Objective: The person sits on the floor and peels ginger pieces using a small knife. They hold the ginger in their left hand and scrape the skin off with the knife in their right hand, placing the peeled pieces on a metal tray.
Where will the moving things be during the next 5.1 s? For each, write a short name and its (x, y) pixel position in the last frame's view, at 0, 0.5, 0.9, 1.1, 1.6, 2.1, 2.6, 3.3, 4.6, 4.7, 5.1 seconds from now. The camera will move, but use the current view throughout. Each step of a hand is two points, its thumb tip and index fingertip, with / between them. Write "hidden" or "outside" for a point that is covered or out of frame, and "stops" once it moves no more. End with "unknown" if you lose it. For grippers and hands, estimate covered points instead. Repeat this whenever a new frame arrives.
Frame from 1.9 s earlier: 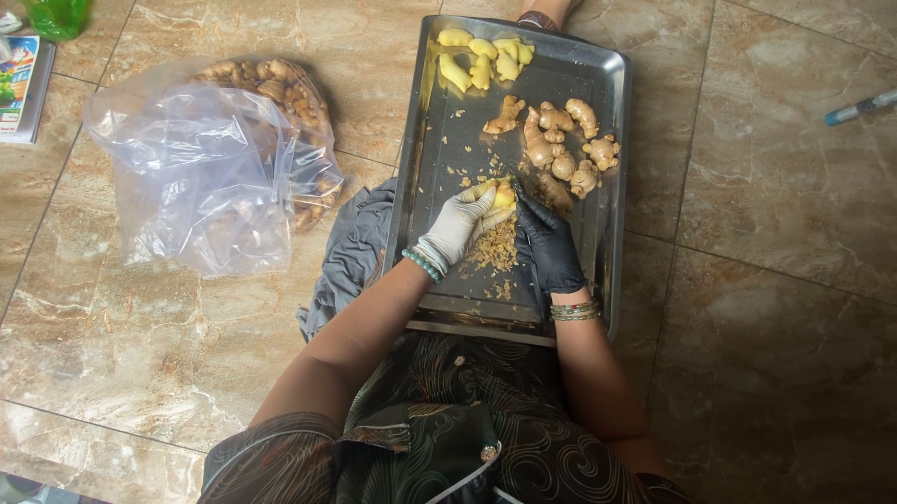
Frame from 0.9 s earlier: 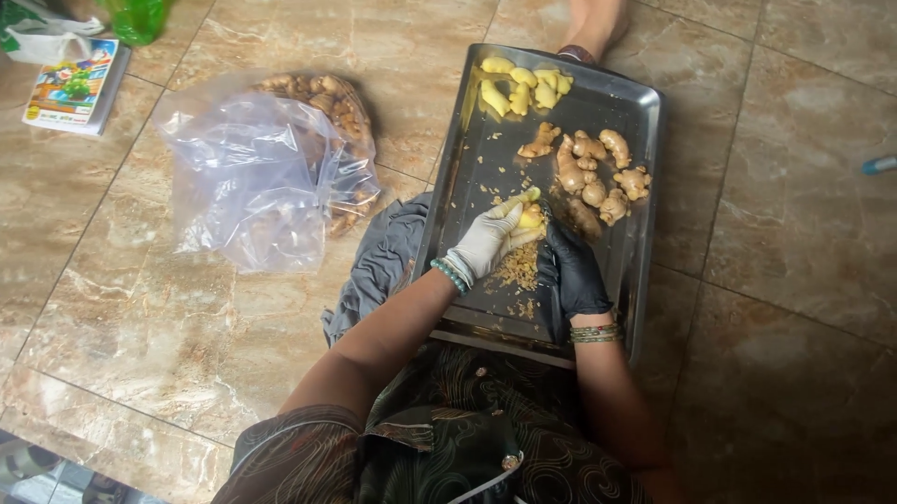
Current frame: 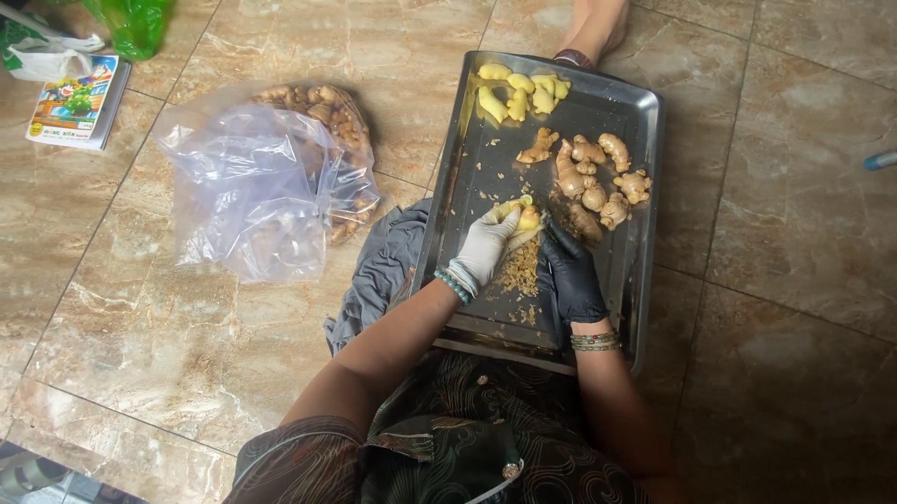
left hand: (519, 208)/(521, 200) (512, 209)/(518, 204) (516, 209)/(520, 200) (515, 208)/(520, 201) (510, 205)/(518, 201) (513, 205)/(524, 207) (502, 199)/(512, 208) (510, 203)/(521, 212) (512, 199)/(523, 212) (512, 199)/(523, 212) (505, 196)/(520, 209)
right hand: (543, 234)/(545, 217) (539, 231)/(538, 220) (536, 236)/(538, 219) (540, 236)/(540, 224) (540, 234)/(538, 234) (541, 233)/(538, 237) (530, 241)/(536, 221) (526, 232)/(534, 215) (533, 236)/(534, 222) (534, 236)/(536, 225) (537, 235)/(542, 217)

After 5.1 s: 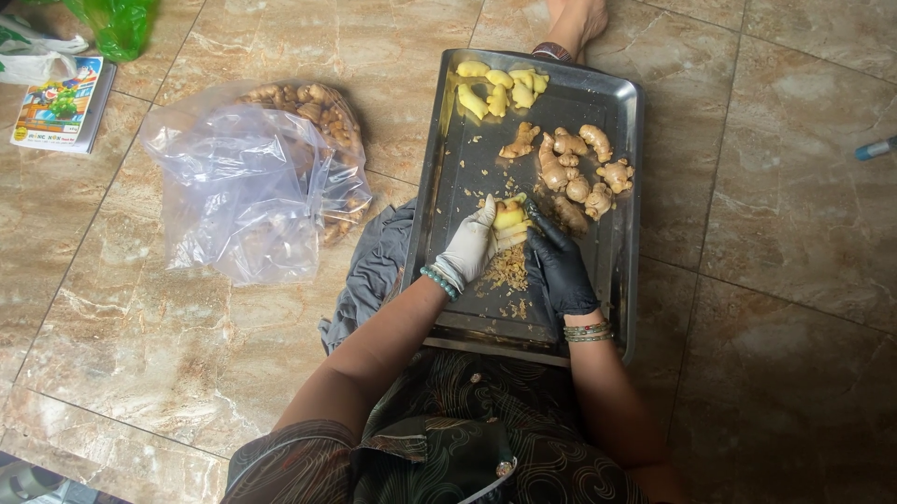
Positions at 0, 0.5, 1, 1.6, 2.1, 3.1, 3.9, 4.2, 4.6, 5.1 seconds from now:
right hand: (527, 230)/(531, 212) (518, 232)/(527, 206) (521, 227)/(526, 209) (510, 236)/(522, 214) (514, 232)/(525, 209) (514, 232)/(523, 208) (518, 224)/(518, 212) (527, 225)/(527, 215) (512, 236)/(517, 218) (509, 241)/(518, 216)

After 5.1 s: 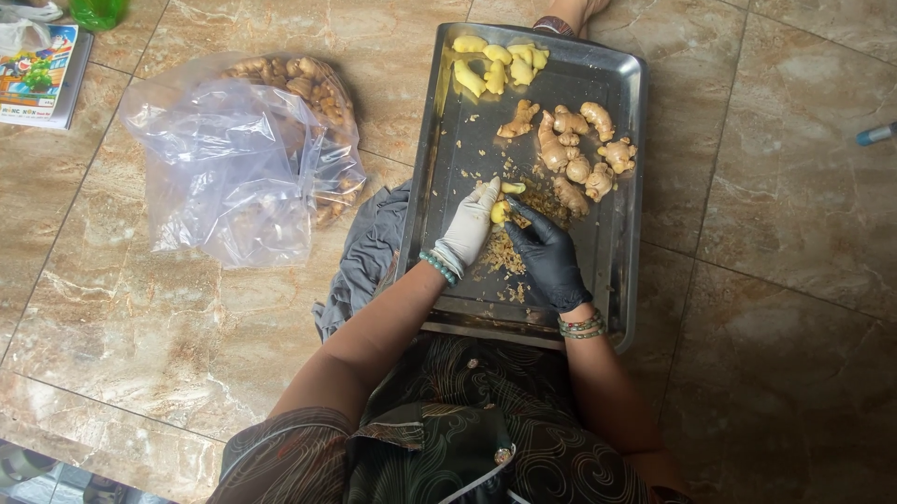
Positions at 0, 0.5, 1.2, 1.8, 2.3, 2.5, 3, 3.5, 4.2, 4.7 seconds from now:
left hand: (495, 177)/(506, 193) (502, 183)/(510, 191) (501, 185)/(510, 200) (504, 184)/(512, 196) (490, 174)/(503, 204) (498, 178)/(506, 205) (497, 177)/(503, 214) (490, 174)/(498, 214) (494, 179)/(504, 212) (487, 179)/(504, 195)

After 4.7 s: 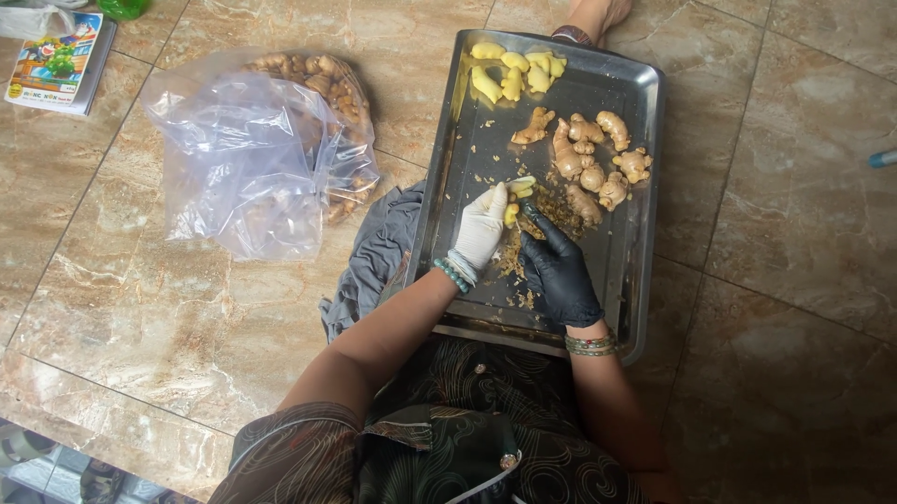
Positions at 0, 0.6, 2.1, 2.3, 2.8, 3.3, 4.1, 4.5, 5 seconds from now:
partly peeled ginger piece: (513, 214) (515, 216) (518, 218) (519, 223) (517, 221) (518, 220) (514, 195) (514, 204) (514, 207)
small dark-handled knife: (531, 253) (531, 251) (536, 268) (536, 272) (536, 271) (532, 272) (568, 242) (545, 243) (541, 255)
left hand: (502, 181)/(518, 197) (502, 179)/(518, 199) (526, 191)/(530, 193) (528, 200)/(530, 198) (524, 197)/(526, 196) (521, 190)/(522, 194) (527, 198)/(528, 174) (499, 176)/(521, 189) (505, 178)/(519, 202)
right hand: (525, 237)/(527, 213) (520, 233)/(526, 206) (528, 229)/(526, 216) (525, 232)/(522, 223) (529, 228)/(524, 225) (523, 232)/(520, 222) (568, 203)/(561, 193) (530, 210)/(538, 187) (530, 213)/(527, 200)

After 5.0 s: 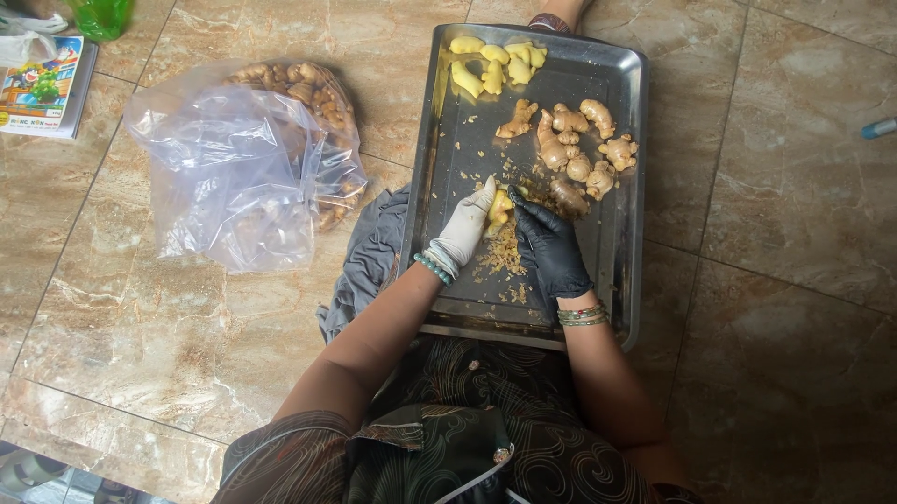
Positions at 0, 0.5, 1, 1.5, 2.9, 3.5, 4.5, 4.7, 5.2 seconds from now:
left hand: (489, 178)/(505, 200) (489, 181)/(506, 185) (498, 185)/(509, 181) (504, 188)/(516, 176) (500, 183)/(510, 186) (504, 193)/(509, 192) (505, 179)/(517, 172) (486, 174)/(502, 175) (491, 183)/(503, 174)
right hand: (516, 211)/(513, 198) (520, 210)/(514, 198) (523, 208)/(517, 197) (525, 208)/(519, 198) (504, 217)/(518, 190) (510, 208)/(517, 190) (537, 201)/(538, 187) (515, 209)/(522, 188) (503, 212)/(514, 187)

